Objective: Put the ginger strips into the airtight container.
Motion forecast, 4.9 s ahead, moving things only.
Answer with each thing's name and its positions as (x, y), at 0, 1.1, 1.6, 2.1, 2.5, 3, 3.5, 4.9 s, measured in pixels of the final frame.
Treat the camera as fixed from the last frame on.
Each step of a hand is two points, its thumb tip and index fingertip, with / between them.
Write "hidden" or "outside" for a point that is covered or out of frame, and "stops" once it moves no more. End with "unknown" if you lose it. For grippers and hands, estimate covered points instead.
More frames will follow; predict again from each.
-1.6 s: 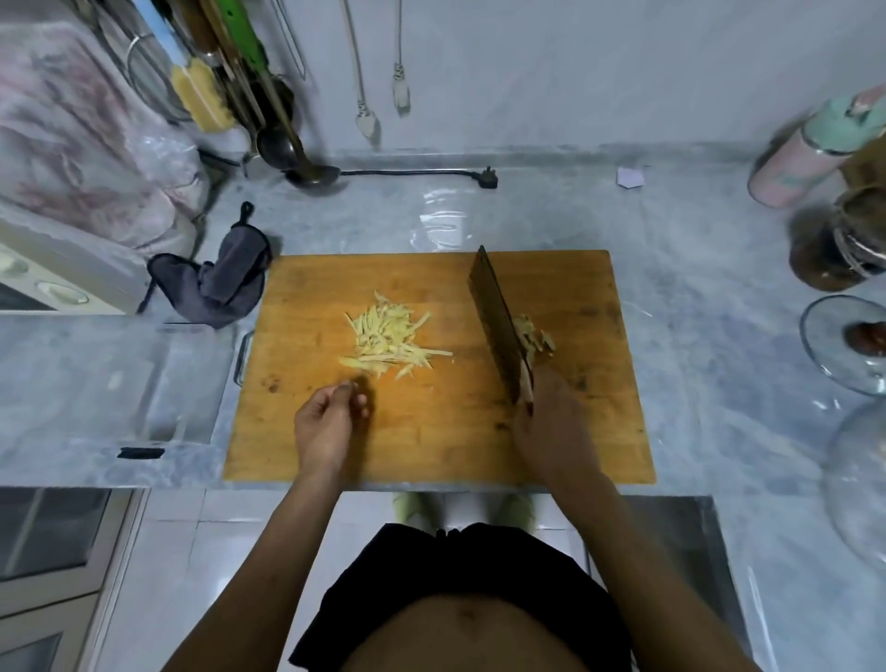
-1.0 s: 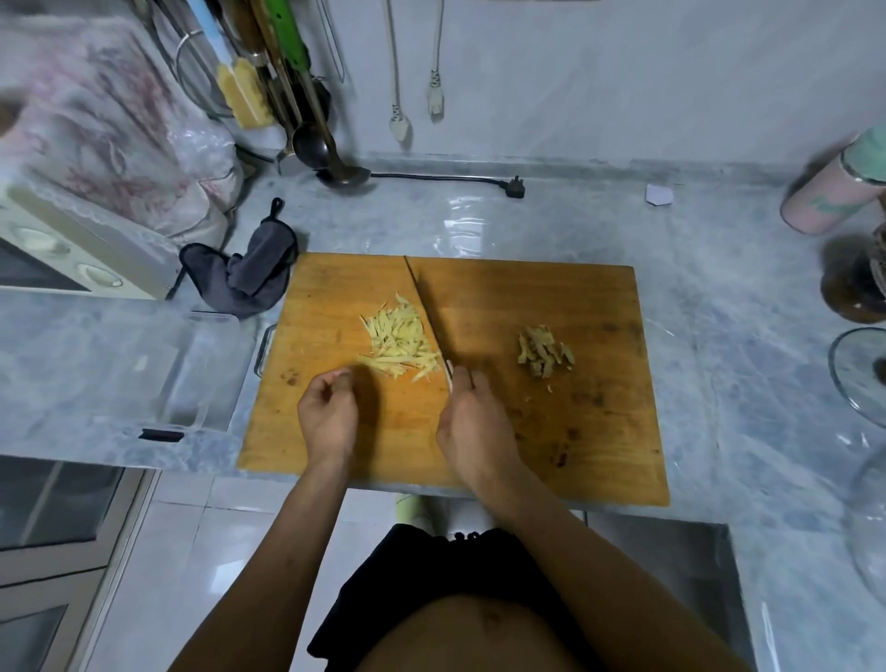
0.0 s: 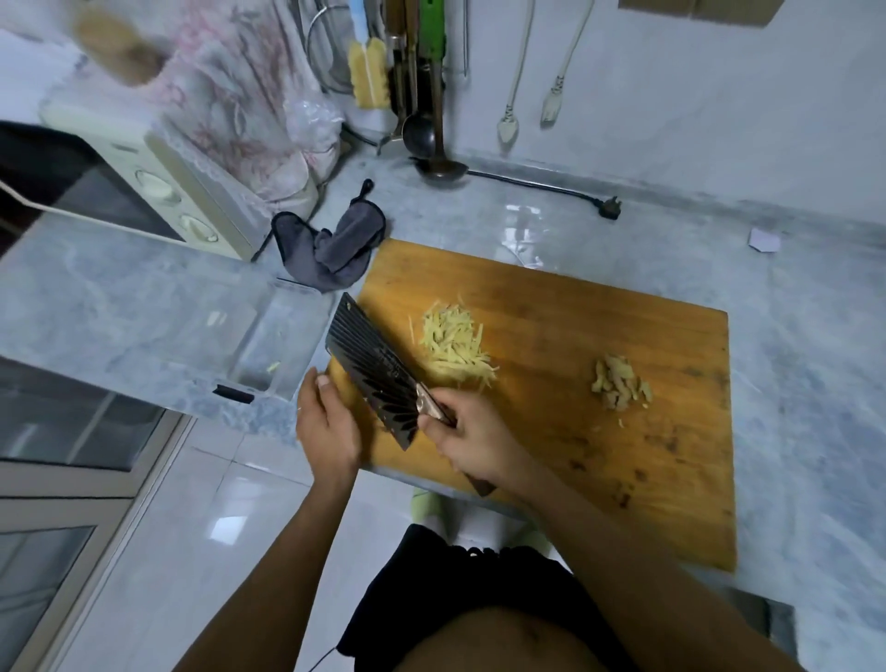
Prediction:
black striped cleaver: (382, 374) (513, 335) (576, 325) (535, 334) (561, 384) (493, 344) (460, 335) (276, 303)
pile of yellow ginger strips: (454, 344) (454, 344) (454, 344) (454, 344) (454, 344) (457, 339) (441, 317) (254, 337)
left hand: (319, 379)/(313, 368) (426, 318)/(407, 304) (428, 313)/(411, 297) (438, 306)/(426, 293) (454, 314)/(443, 292) (457, 307)/(445, 289) (463, 313)/(451, 298) (226, 307)/(235, 266)
right hand: (424, 417)/(431, 422) (517, 412)/(525, 381) (570, 391)/(582, 364) (534, 403)/(537, 381) (584, 437)/(570, 446) (503, 391)/(498, 397) (466, 384)/(464, 398) (309, 343)/(313, 355)

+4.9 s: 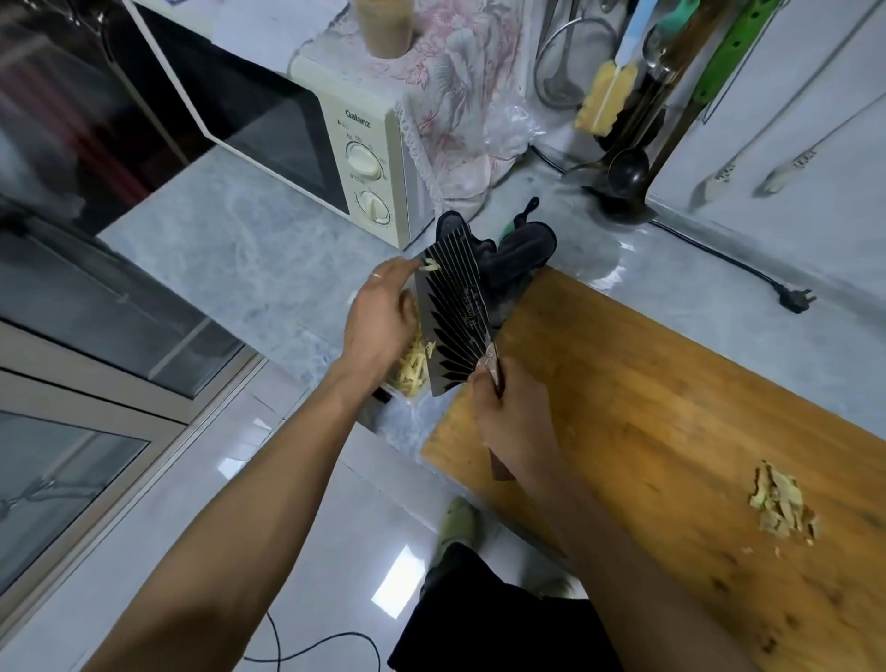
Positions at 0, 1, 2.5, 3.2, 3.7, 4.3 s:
black striped cleaver: (458, 316) (466, 309) (556, 330) (636, 457) (582, 396) (494, 320)
left hand: (396, 301)/(415, 262) (414, 349)/(426, 331) (438, 357)/(451, 348) (557, 398)/(535, 367) (564, 379)/(564, 347) (415, 328)/(433, 290)
right hand: (482, 368)/(479, 380) (489, 353)/(491, 370) (594, 383)/(587, 412) (656, 512)/(637, 541) (595, 450)/(585, 485) (527, 358)/(517, 382)

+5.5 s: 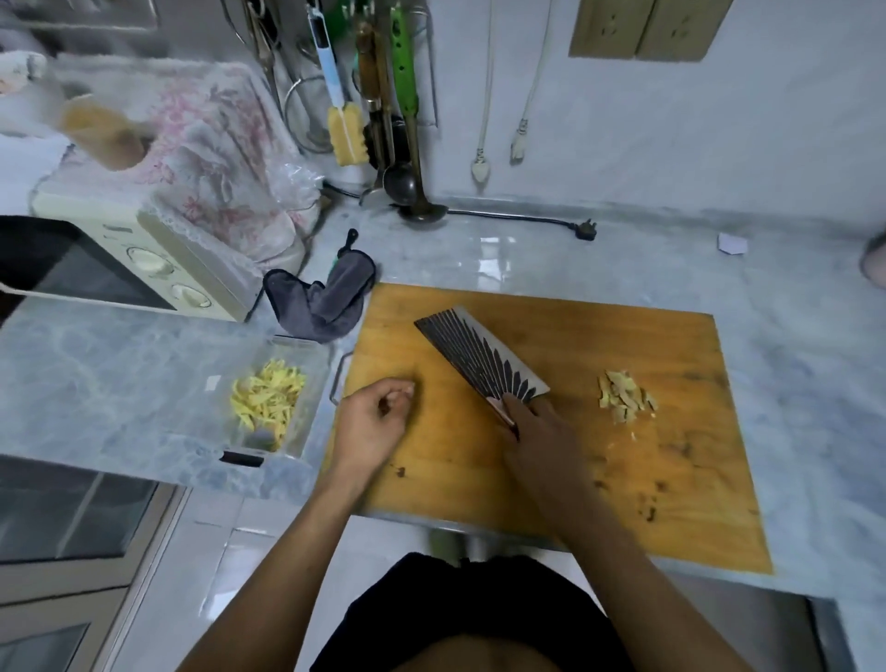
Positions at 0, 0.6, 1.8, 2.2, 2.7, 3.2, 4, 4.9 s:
black striped cleaver: (485, 363) (466, 361) (464, 370) stops
pile of yellow ginger strips: (269, 398) (269, 398) (269, 398) (259, 405) (246, 415) (241, 416) (350, 358) (516, 256)
clear plastic container with black latches: (275, 399) (275, 399) (265, 417) (247, 415) (233, 421) (228, 420) (333, 362) (508, 253)
clear plastic lid: (213, 382) (213, 382) (220, 392) (255, 400) (236, 411) (233, 411) (338, 344) (512, 236)
left hand: (405, 392)/(415, 389) (302, 468)/(318, 456) (219, 455)/(220, 430) (239, 480)/(246, 453) (185, 432)/(179, 424) (183, 434)/(153, 428) (271, 368)/(274, 359) (471, 262)/(469, 261)
right hand: (503, 424)/(505, 392) (427, 421)/(440, 407) (297, 402)/(289, 415) (293, 383)/(310, 381) (278, 406)/(287, 416) (284, 408)/(280, 404) (379, 359)/(382, 379) (612, 338)/(602, 365)

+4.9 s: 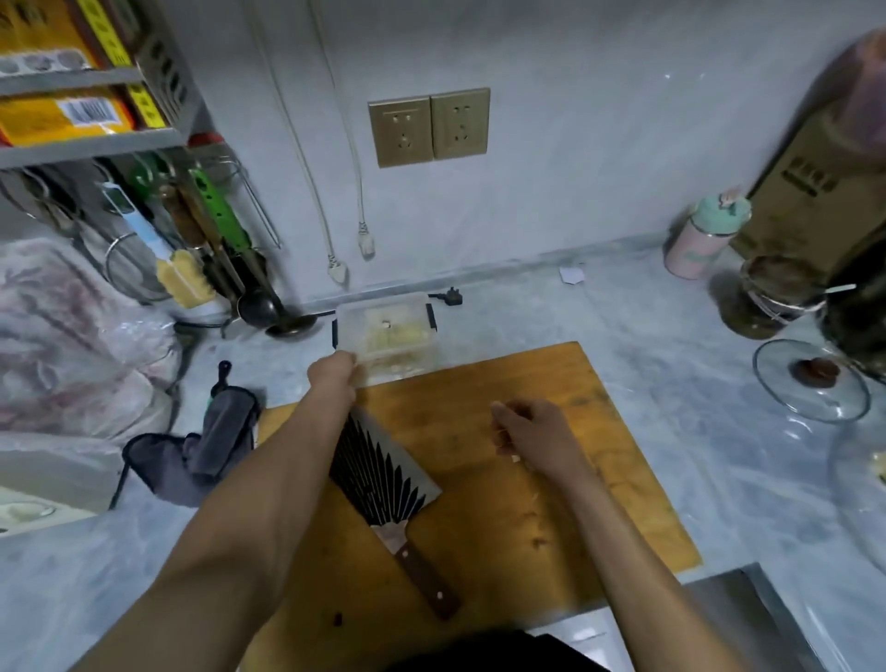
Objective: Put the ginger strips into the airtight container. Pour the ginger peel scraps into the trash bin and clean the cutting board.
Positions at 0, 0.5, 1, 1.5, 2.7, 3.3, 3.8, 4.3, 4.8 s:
black striped cleaver: (382, 479) (377, 471) (323, 512) (427, 522) (363, 464) (483, 474) (551, 408) (554, 421) (557, 432)
left hand: (351, 363)/(349, 363) (292, 552)/(302, 544) (278, 633)/(258, 605) (266, 643)/(268, 574) (307, 546)/(310, 535) (402, 522)/(380, 489) (467, 505)/(455, 487) (470, 511)/(452, 480) (466, 504)/(450, 474)
right hand: (493, 403)/(493, 431) (389, 545)/(413, 523) (344, 589)/(357, 645) (451, 578)/(446, 636) (399, 495)/(399, 550) (539, 508)/(536, 561) (597, 460)/(605, 487) (604, 478)/(613, 499) (610, 494)/(614, 519)

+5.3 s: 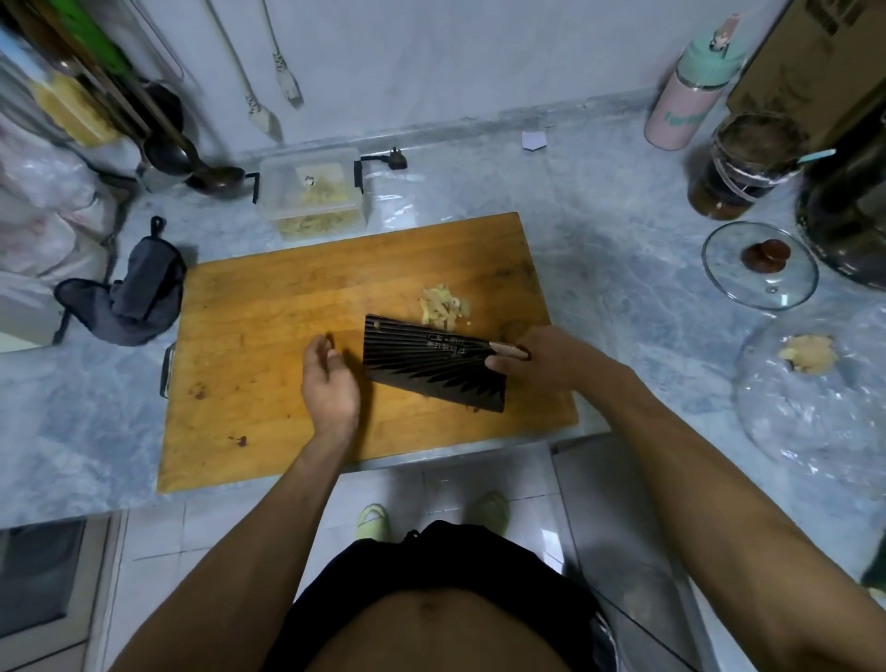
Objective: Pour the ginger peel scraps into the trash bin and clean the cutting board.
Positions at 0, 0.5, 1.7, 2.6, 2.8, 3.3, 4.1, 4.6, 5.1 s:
black striped cleaver: (440, 362) (438, 295) (465, 296) (441, 424) (421, 527) outside outside outside outside
pile of ginger peel scraps: (443, 308) hidden (440, 292) hidden hidden hidden hidden (537, 636) (537, 636)
left hand: (332, 350)/(323, 337) (356, 335)/(357, 327) (448, 273)/(427, 268) (440, 425)/(450, 406) (424, 529)/(440, 509) outside outside outside outside
right hand: (483, 357)/(528, 376) (501, 307)/(529, 337) (486, 330)/(483, 373) (447, 508)/(413, 543) (419, 627)/(374, 661) outside outside outside outside

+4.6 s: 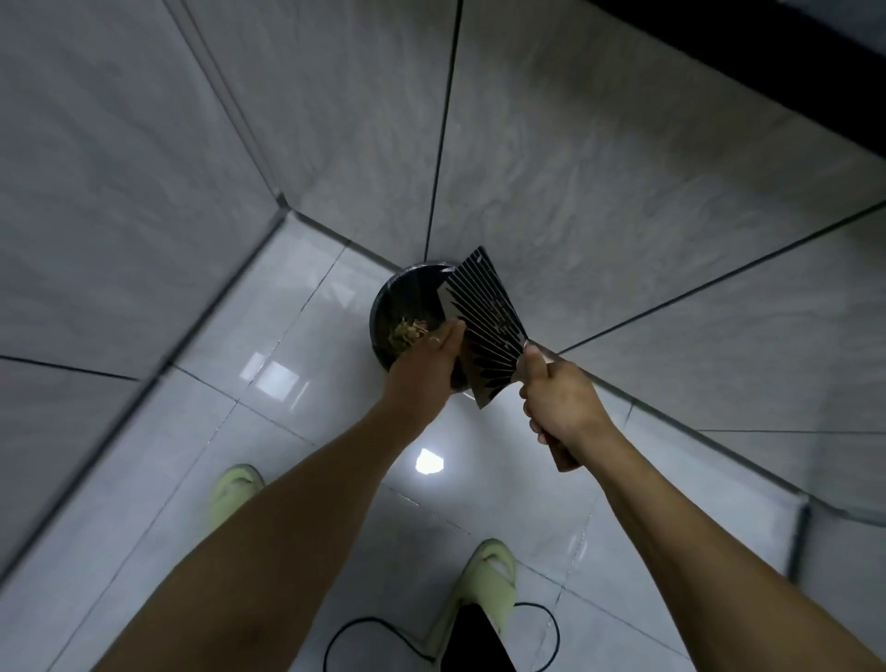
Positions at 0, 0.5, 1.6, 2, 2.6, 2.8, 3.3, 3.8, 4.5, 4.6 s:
black striped cleaver: (487, 330) (494, 320) hidden outside outside outside stops
left hand: (458, 369)/(460, 318) (427, 338)/(439, 327) unknown

